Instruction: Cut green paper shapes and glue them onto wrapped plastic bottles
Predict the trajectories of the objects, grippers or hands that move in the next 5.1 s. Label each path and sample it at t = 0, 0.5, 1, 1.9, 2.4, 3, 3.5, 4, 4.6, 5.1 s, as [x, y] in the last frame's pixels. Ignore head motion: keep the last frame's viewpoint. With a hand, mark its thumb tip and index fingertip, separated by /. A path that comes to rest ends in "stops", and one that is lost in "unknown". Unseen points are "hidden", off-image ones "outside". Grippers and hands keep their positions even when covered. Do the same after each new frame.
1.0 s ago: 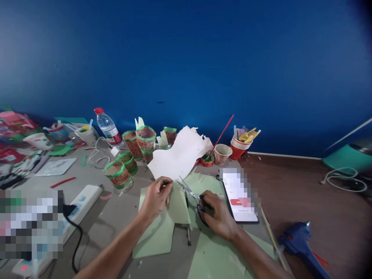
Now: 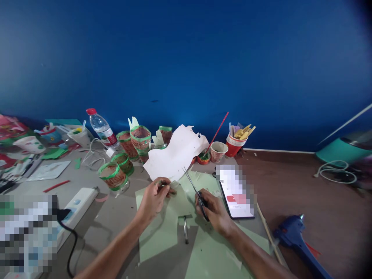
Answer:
black-handled scissors: [198, 198] [202, 197] [200, 195] [216, 181] [204, 192] [201, 203] [189, 208] stops
notched light green paper sheet: [162, 219] [163, 219] [167, 220] [176, 189] [167, 189] [158, 188] [144, 181] [141, 179] [150, 182] [150, 182]
left hand: [172, 186]/[169, 184] [172, 185]/[168, 184] [180, 195]/[178, 187] [208, 237]/[209, 228] [193, 207]/[188, 216] [180, 199]/[180, 206] [165, 185]/[169, 203] [161, 185]/[166, 197] [171, 199]/[171, 200] [173, 205]/[172, 201]

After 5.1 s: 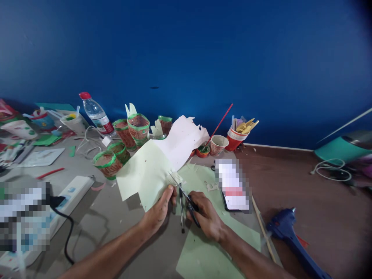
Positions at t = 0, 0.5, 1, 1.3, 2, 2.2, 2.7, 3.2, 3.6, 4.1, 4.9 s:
black-handled scissors: [187, 198] [187, 199] [186, 197] [186, 197] [186, 197] [186, 197] [186, 197] [186, 197] [188, 197] [192, 189] [189, 194]
notched light green paper sheet: [147, 173] [147, 173] [146, 173] [147, 173] [146, 174] [145, 174] [144, 173] [145, 173] [145, 180] [152, 185] [158, 211]
right hand: [190, 212]/[198, 214] [186, 208]/[193, 216] [187, 207]/[192, 215] [187, 208]/[191, 213] [188, 207]/[191, 214] [188, 206]/[191, 214] [188, 206]/[191, 213] [188, 207]/[191, 214] [191, 206]/[197, 212] [192, 198]/[201, 206] [192, 204]/[196, 209]

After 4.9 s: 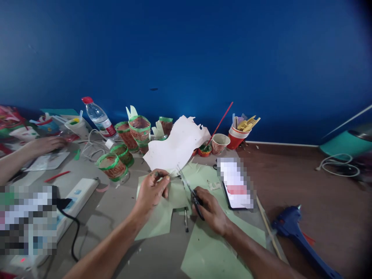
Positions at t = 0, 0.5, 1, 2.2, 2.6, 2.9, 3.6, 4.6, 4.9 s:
black-handled scissors: [192, 194] [195, 185] [194, 186] [194, 185] [206, 181] [202, 183] [192, 185] [199, 184] [199, 181]
notched light green paper sheet: [162, 211] [171, 222] [168, 225] [169, 226] [171, 222] [170, 222] [169, 222] [170, 221] [168, 219]
left hand: [171, 177]/[168, 178] [187, 192]/[184, 193] [189, 196]/[186, 194] [189, 197]/[186, 199] [188, 192]/[184, 193] [185, 189]/[182, 190] [183, 188]/[181, 189] stops
right hand: [195, 204]/[199, 209] [196, 197]/[197, 197] [194, 199]/[197, 201] [192, 198]/[196, 201] [199, 186]/[203, 189] [197, 188]/[199, 192] [194, 199]/[195, 200] [198, 197]/[199, 196] [198, 193]/[197, 193]

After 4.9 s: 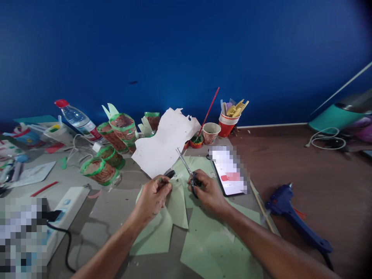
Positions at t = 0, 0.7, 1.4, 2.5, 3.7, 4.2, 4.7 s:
black-handled scissors: [191, 174] [190, 178] [185, 182] [203, 165] [195, 181] [192, 184] [186, 188]
notched light green paper sheet: [162, 217] [162, 215] [163, 218] [161, 165] [141, 159] [142, 158] [123, 160]
left hand: [174, 183]/[171, 185] [172, 182]/[169, 183] [175, 187]/[173, 176] [185, 194]/[184, 194] [167, 177]/[165, 176] [169, 179]/[167, 179] [161, 173]/[157, 175]
right hand: [191, 187]/[190, 186] [190, 190]/[189, 191] [187, 195]/[191, 197] [195, 175]/[196, 175] [188, 192]/[189, 190] [188, 195]/[188, 192] [188, 200]/[191, 200]

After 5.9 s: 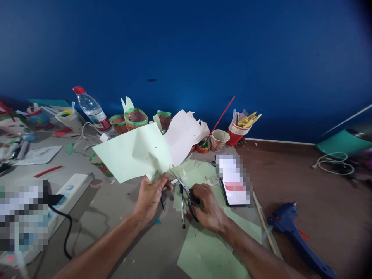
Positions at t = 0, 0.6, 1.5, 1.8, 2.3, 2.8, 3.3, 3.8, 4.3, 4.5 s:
left hand: [171, 174]/[167, 175] [173, 174]/[171, 184] [172, 174]/[170, 180] [173, 174]/[169, 180] [173, 175]/[170, 180] [172, 174]/[170, 178] stops

